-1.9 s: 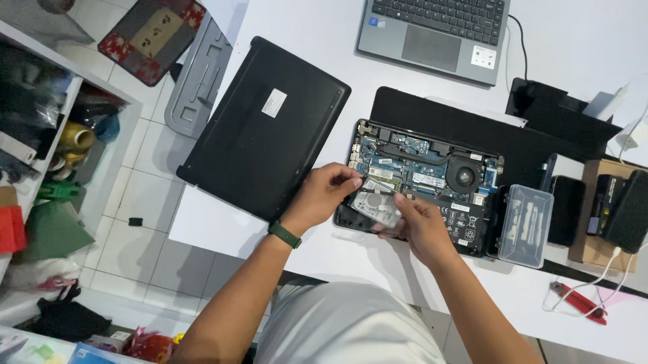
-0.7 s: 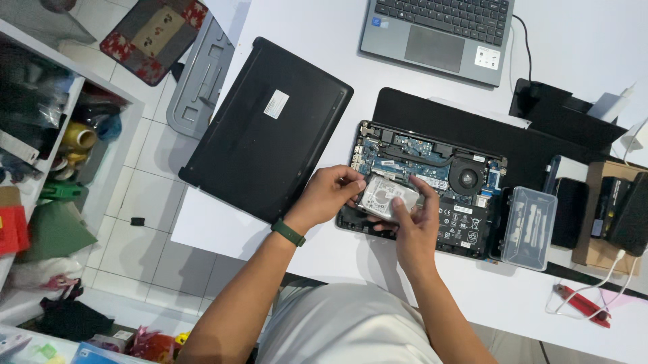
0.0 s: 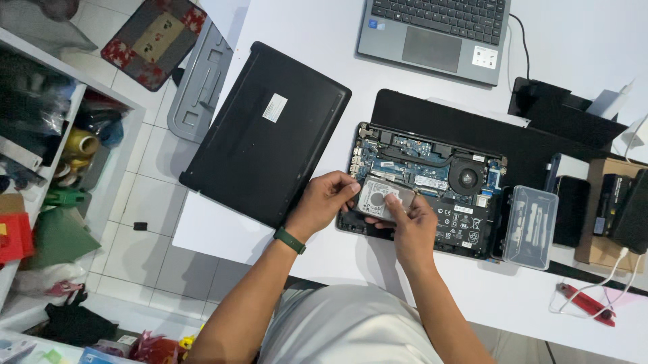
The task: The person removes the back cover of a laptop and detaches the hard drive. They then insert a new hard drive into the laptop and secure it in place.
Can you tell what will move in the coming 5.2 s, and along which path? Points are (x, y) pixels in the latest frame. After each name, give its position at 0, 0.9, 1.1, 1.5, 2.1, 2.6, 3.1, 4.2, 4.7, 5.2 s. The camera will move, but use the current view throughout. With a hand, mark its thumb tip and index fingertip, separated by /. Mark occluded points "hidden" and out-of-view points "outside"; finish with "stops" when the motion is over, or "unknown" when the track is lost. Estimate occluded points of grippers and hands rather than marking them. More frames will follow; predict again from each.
2.5-inch hard drive with green circuit board: (386, 199) (387, 201) (387, 201) (408, 196) (419, 211) (401, 227) (395, 235) (408, 243) (405, 246) (405, 258)
left hand: (357, 187)/(359, 184) (355, 193)/(359, 184) (355, 196)/(359, 187) (343, 191)/(346, 183) (353, 183)/(355, 176) (370, 199)/(372, 192) (376, 231)/(373, 217) (395, 221)/(395, 227) (388, 223)/(388, 228) (399, 238)/(402, 236)
right hand: (389, 195)/(392, 198) (390, 194)/(392, 198) (391, 194)/(391, 196) (413, 190)/(416, 192) (419, 213)/(424, 208) (398, 233)/(406, 235) (429, 248)/(433, 221) (430, 255)/(446, 232) (423, 264)/(435, 250) (428, 275)/(437, 268)

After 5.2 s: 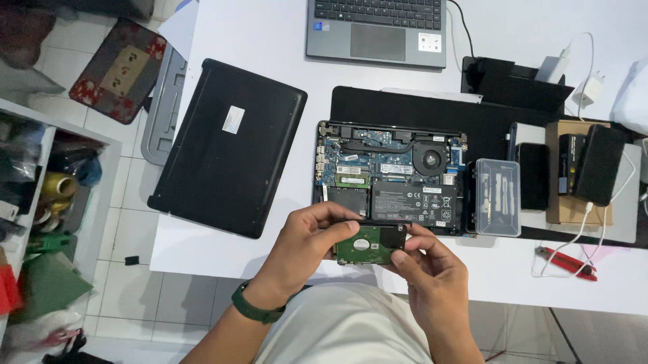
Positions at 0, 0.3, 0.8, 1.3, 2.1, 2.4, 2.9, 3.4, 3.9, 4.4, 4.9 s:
2.5-inch hard drive with green circuit board: (370, 244) (370, 250) (377, 256) (383, 262) (383, 265) (383, 265) (387, 270) (397, 258) (419, 251) (424, 254) (423, 255)
left hand: (357, 224)/(361, 223) (375, 236)/(378, 236) (380, 236)/(382, 243) (382, 249)/(406, 229) (379, 248)/(405, 231) (383, 244)/(405, 231) (381, 249)/(408, 233) (390, 257)/(415, 218) (375, 240)/(395, 223) (382, 245)/(397, 230) (392, 258)/(398, 238)
right hand: (397, 257)/(405, 249) (397, 261)/(405, 261) (408, 259)/(409, 259) (418, 263)/(415, 257) (414, 265)/(414, 257) (412, 259)/(407, 256) (415, 260)/(411, 257) (429, 248)/(421, 246) (452, 238)/(441, 267) (459, 241)/(452, 283) (460, 237)/(451, 269)

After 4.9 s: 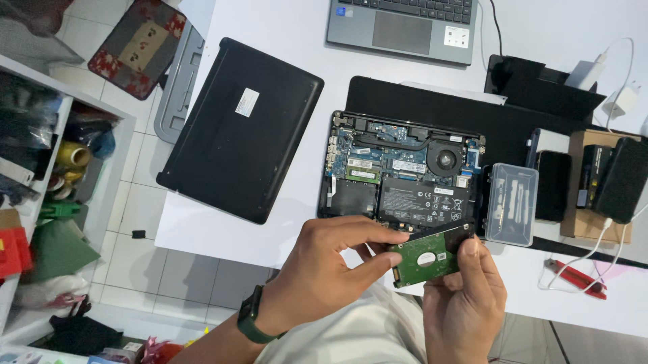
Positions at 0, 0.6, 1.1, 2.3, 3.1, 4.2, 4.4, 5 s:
2.5-inch hard drive with green circuit board: (431, 257) (420, 256) (407, 260) (411, 264) (406, 264) stops
left hand: (400, 257)/(408, 237) (403, 248)/(393, 244) (410, 241)/(423, 221) (411, 239)/(423, 221) (407, 235)/(421, 221) (405, 241)/(420, 227) stops
right hand: (471, 242)/(458, 273) (452, 242)/(443, 249) (441, 248)/(431, 247) (447, 253)/(441, 253) (440, 252)/(435, 252) (441, 256)/(433, 256) stops

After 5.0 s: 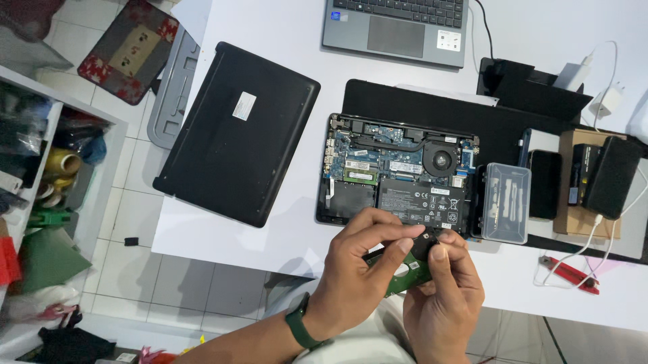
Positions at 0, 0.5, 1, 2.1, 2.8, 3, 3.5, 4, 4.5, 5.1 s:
2.5-inch hard drive with green circuit board: (406, 264) (408, 252) (402, 239) (400, 231) (403, 230) (398, 223) (401, 210) stops
left hand: (407, 240)/(422, 226) (413, 283)/(421, 213) (398, 269)/(398, 201) (408, 259)/(386, 194) (411, 262)/(385, 195) (403, 247)/(376, 186) (394, 229)/(370, 178) (396, 227)/(368, 179) (398, 227)/(373, 182) (399, 222)/(390, 183)
right hand: (440, 253)/(433, 255) (441, 235)/(435, 238) (427, 233)/(443, 208) (433, 238)/(440, 231) (433, 236)/(438, 226) (422, 244)/(439, 212) (413, 254)/(436, 242) (420, 254)/(432, 242) (421, 253)/(433, 249) (412, 254)/(410, 250)

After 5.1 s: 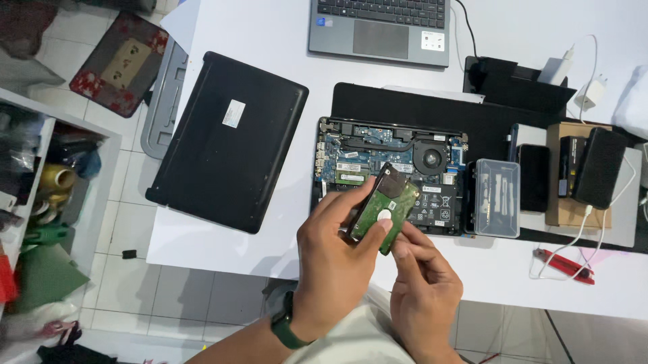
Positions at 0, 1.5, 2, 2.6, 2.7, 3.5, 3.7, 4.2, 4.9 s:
2.5-inch hard drive with green circuit board: (385, 208) (390, 242) (360, 250) (351, 237) (352, 233) (349, 211) (351, 207) (355, 203) (342, 203)
left hand: (383, 220)/(372, 181) (376, 277)/(365, 193) (342, 272)/(353, 208) (332, 261)/(339, 203) (331, 258)/(336, 195) (330, 232)/(330, 171) (332, 226)/(329, 169) (324, 206)/(305, 162) (302, 186)/(293, 156)
right hand: (402, 251)/(399, 247) (388, 274)/(432, 196) (366, 274)/(377, 227) (355, 256)/(357, 215) (355, 251)/(360, 212) (352, 231)/(353, 191) (353, 225)/(356, 188) (356, 221)/(359, 186) (341, 221)/(343, 185)

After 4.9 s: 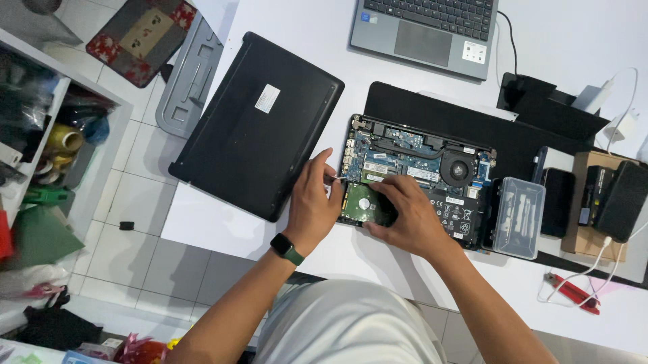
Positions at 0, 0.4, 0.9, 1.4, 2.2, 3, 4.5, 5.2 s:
left hand: (333, 183)/(330, 151) (329, 186)/(334, 192) (340, 221)/(343, 184) (341, 215)/(346, 179) (342, 215)/(354, 182) (342, 213)/(354, 184) (351, 214)/(362, 188) (351, 216)/(360, 188)
right hand: (366, 224)/(374, 188) (364, 221)/(370, 187) (366, 219)/(370, 187) (366, 219)/(370, 184) (382, 224)/(386, 188) (382, 219)/(384, 187) (387, 223)/(396, 187) (382, 223)/(388, 191)

